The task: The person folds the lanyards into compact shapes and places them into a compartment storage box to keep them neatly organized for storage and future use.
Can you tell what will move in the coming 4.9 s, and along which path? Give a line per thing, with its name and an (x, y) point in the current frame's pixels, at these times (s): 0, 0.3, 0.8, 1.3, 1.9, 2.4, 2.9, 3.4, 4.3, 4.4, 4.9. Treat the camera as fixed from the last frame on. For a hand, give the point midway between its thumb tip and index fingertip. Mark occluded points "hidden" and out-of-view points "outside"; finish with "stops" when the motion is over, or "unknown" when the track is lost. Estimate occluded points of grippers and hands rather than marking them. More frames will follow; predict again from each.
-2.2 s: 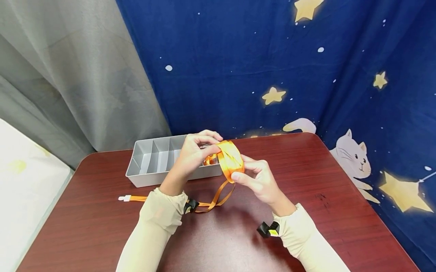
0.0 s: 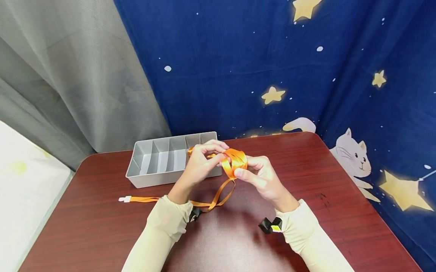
orange lanyard: (234, 162) (236, 161) (235, 158) (234, 156) (232, 153) (228, 153) (227, 153) (225, 155) (207, 153) (205, 153) (195, 152)
left hand: (224, 156) (227, 161) (228, 162) (225, 160) (224, 159) (223, 159) (223, 161) (222, 162) (203, 160) (200, 159) (190, 158)
right hand: (227, 169) (228, 164) (227, 159) (224, 158) (223, 155) (223, 152) (226, 160) (232, 153) (216, 154) (212, 155) (207, 161)

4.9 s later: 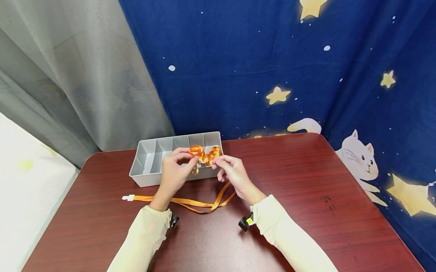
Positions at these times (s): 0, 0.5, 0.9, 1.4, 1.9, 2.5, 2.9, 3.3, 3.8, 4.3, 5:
orange lanyard: (198, 153) (183, 149) (179, 150) (181, 150) (186, 154) (185, 153) stops
left hand: (193, 158) (177, 153) (173, 151) (177, 153) (180, 160) (181, 162) (194, 165) (195, 193) (188, 209) (186, 207) (187, 203)
right hand: (210, 162) (219, 160) (219, 160) (218, 160) (217, 160) (217, 160) (217, 160) (220, 160) (210, 198) (213, 207) (214, 208)

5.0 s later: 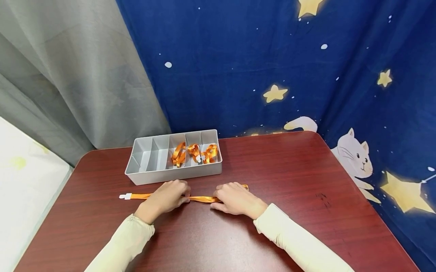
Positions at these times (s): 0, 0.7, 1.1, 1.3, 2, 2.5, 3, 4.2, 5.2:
orange lanyard: (195, 199) (197, 186) (196, 173) (195, 167) (202, 166) (201, 157) (205, 161) (208, 168) (206, 168)
left hand: (184, 201) (186, 185) (187, 172) (186, 165) (183, 146) (187, 134) (198, 136) (207, 142) (190, 135)
right hand: (211, 206) (205, 193) (206, 190) (205, 189) (204, 188) (202, 182) (202, 171) (199, 173) (201, 181)

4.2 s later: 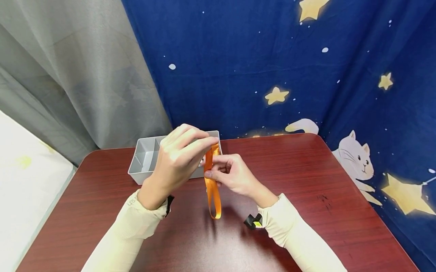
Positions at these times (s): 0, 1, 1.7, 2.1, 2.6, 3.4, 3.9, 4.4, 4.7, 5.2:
orange lanyard: (211, 168) (208, 167) (225, 167) (226, 169) (226, 168) (228, 166) (228, 171) (226, 174) (230, 173) (229, 166)
left hand: (210, 141) (193, 135) (210, 154) (216, 161) (217, 163) (218, 165) (219, 175) (221, 180) (227, 187) (226, 178)
right hand: (201, 173) (204, 180) (220, 164) (221, 160) (224, 154) (224, 151) (223, 152) (220, 154) (221, 154) (224, 152)

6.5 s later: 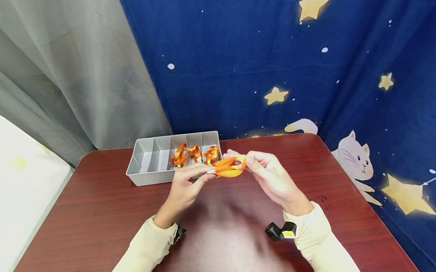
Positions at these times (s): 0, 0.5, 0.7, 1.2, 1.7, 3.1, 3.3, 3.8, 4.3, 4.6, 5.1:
orange lanyard: (229, 167) (230, 177) (231, 178) (229, 181) (231, 191) (232, 194) (230, 195) (230, 198) (231, 204) (230, 204) (229, 200)
left hand: (211, 174) (211, 181) (213, 182) (209, 176) (215, 189) (221, 195) (218, 194) (217, 196) (217, 202) (216, 201) (216, 199)
right hand: (238, 165) (237, 176) (235, 176) (229, 178) (227, 185) (224, 191) (223, 192) (222, 197) (224, 201) (225, 202) (222, 196)

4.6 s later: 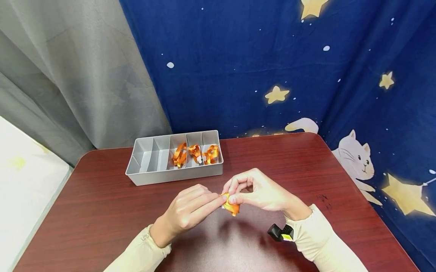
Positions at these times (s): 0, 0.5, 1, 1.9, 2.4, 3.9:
orange lanyard: (231, 205) (229, 201) (224, 188) (179, 152) (160, 147) (163, 155)
left hand: (217, 202) (216, 199) (212, 190) (173, 158) (154, 153) (157, 159)
right hand: (226, 202) (223, 196) (217, 179) (211, 160) (211, 157) (212, 156)

